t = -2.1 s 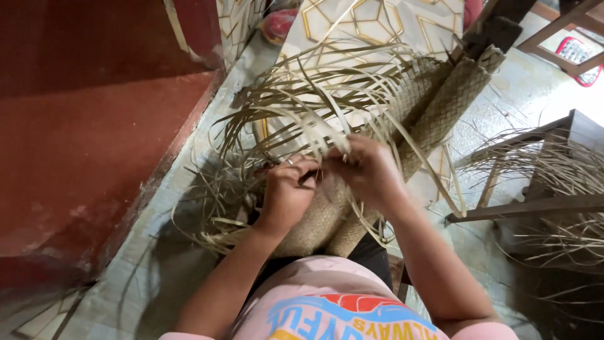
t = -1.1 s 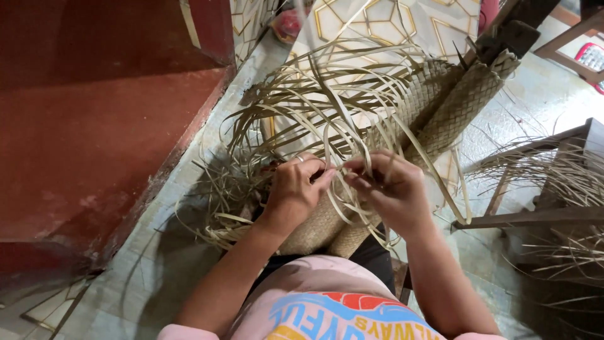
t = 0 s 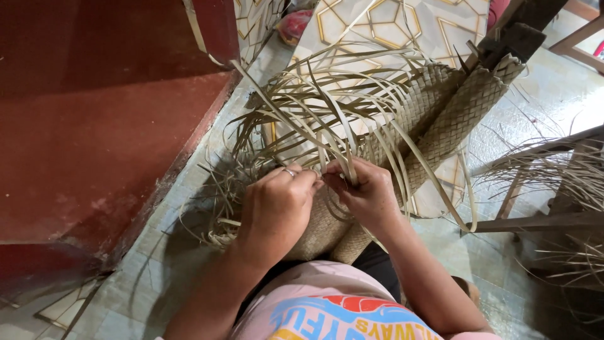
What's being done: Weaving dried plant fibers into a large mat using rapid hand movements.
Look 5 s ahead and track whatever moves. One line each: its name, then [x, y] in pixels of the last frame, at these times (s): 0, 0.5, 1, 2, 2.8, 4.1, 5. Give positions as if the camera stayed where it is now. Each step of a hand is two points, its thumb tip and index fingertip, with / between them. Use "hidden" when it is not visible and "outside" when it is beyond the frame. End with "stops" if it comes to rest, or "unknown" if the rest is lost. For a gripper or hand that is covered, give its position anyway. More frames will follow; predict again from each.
left hand: [320, 187]/[315, 182] [263, 150]/[263, 141] [335, 178]/[328, 168] [105, 159]/[92, 154] [334, 181]/[335, 176] [336, 180]/[336, 181] [340, 184]/[327, 188]
right hand: [325, 181]/[327, 173] [330, 175]/[328, 163] [342, 194]/[361, 194] [346, 185]/[344, 198] [350, 197]/[346, 202] [379, 225]/[382, 214] [360, 176]/[362, 175]

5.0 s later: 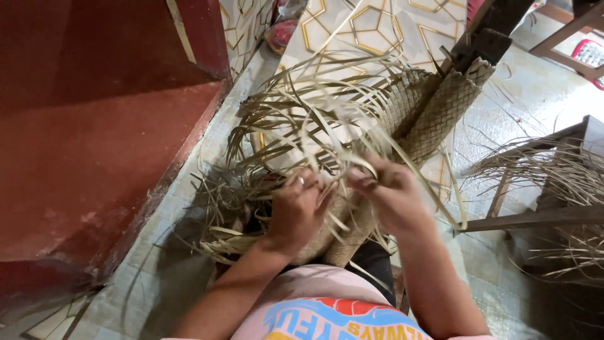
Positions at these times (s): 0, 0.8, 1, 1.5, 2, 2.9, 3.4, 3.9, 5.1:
partly woven straw mat with loose fiber strips: [359, 156] [359, 159] [357, 158] [362, 157] [362, 157] [369, 157] [368, 159] [372, 160] [357, 158]
left hand: [330, 186]/[318, 190] [327, 183]/[327, 182] [330, 178]/[319, 180] [324, 180]/[322, 176] [325, 182]/[327, 159] [344, 166]/[329, 171] [345, 165]/[331, 172] outside [296, 180]/[309, 175]
right hand: [348, 177]/[350, 176] [351, 214]/[354, 214] [349, 231]/[363, 218] [346, 176]/[348, 182] [344, 178]/[370, 180] [404, 230]/[435, 186] [362, 204]/[358, 187] [394, 218]/[395, 215] [343, 167]/[338, 146]

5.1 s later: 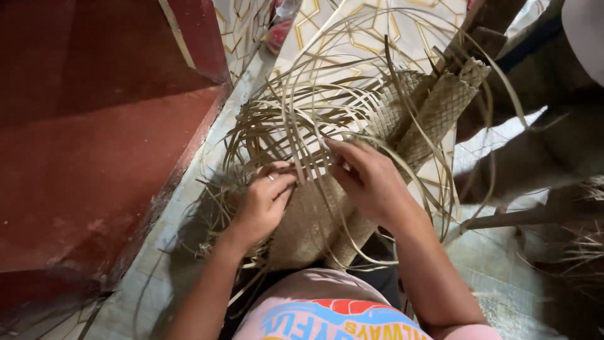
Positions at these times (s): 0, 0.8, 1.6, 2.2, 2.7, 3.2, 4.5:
left hand: [288, 186]/[300, 181] [294, 188]/[297, 184] [304, 177]/[314, 166] [310, 228]/[304, 222] [316, 210]/[324, 184] [66, 207]/[76, 207] [314, 178]/[309, 181]
right hand: [334, 173]/[327, 152] [341, 164]/[334, 134] [329, 174]/[326, 165] [324, 172]/[333, 164] [327, 184]/[322, 179] [328, 180]/[320, 169] [324, 178]/[315, 175]

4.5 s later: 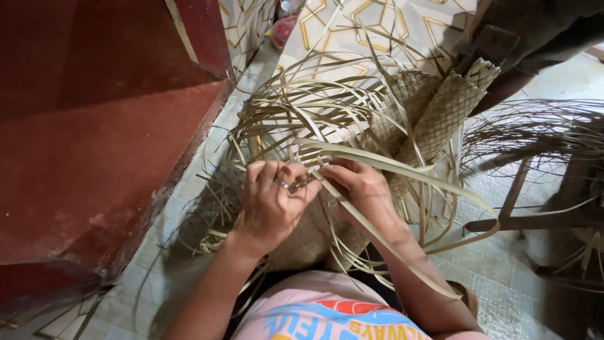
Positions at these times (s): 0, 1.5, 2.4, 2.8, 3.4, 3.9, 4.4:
left hand: [317, 180]/[312, 183] [305, 190]/[306, 193] [309, 198]/[312, 202] [308, 202]/[310, 199] [313, 209]/[313, 204] [320, 205]/[312, 209] [304, 200]/[299, 194]
right hand: [327, 180]/[319, 176] [327, 201]/[322, 193] [323, 199]/[318, 199] [343, 234]/[346, 224] [328, 220]/[331, 216] [326, 216]/[327, 225] [345, 247]/[326, 236]

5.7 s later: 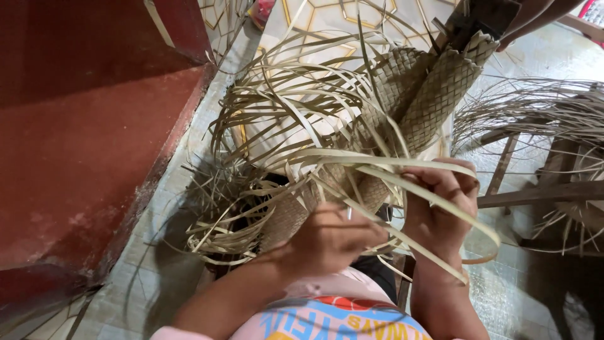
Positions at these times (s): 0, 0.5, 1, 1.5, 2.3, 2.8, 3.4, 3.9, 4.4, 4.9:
partly woven straw mat with loose fiber strips: [343, 154] [342, 152] [338, 153] [340, 153] [340, 153] [334, 154] [329, 153] [334, 153] [336, 152] [341, 152]
left hand: [373, 233]/[377, 244] [98, 265]/[123, 242] [291, 198]/[288, 197] [302, 175]/[295, 174] [286, 180]/[284, 177] [282, 183]/[287, 184] [285, 189]/[283, 192] [290, 198]/[291, 194] [258, 173]/[271, 175] [295, 189]/[286, 192]
right hand: [400, 175]/[409, 175] [426, 155]/[443, 149] [384, 198]/[388, 186] [430, 173]/[452, 163] [327, 192]/[327, 190] [295, 173]/[289, 161] [284, 178]/[280, 180] [303, 220]/[297, 222] [301, 217]/[293, 219] [300, 206]/[306, 199]

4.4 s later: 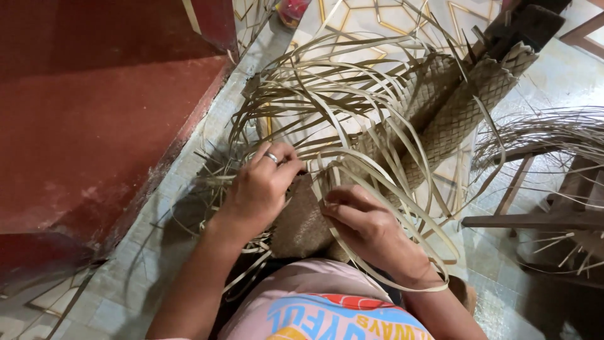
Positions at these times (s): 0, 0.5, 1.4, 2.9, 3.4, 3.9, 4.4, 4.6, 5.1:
left hand: [289, 164]/[302, 168] [326, 183]/[316, 186] [327, 182]/[330, 180] [336, 180]/[332, 181] [335, 176]/[343, 179] [342, 177]/[345, 171] [335, 171]/[335, 164] [339, 183]/[344, 178] [352, 183]/[356, 170]
right hand: [329, 212]/[322, 212] [326, 202]/[330, 196] [332, 173]/[336, 170] [346, 179]/[342, 167] [351, 184]/[348, 166] [353, 215]/[358, 219] [341, 190]/[351, 194] [354, 173]/[355, 171] [356, 173]/[356, 163]

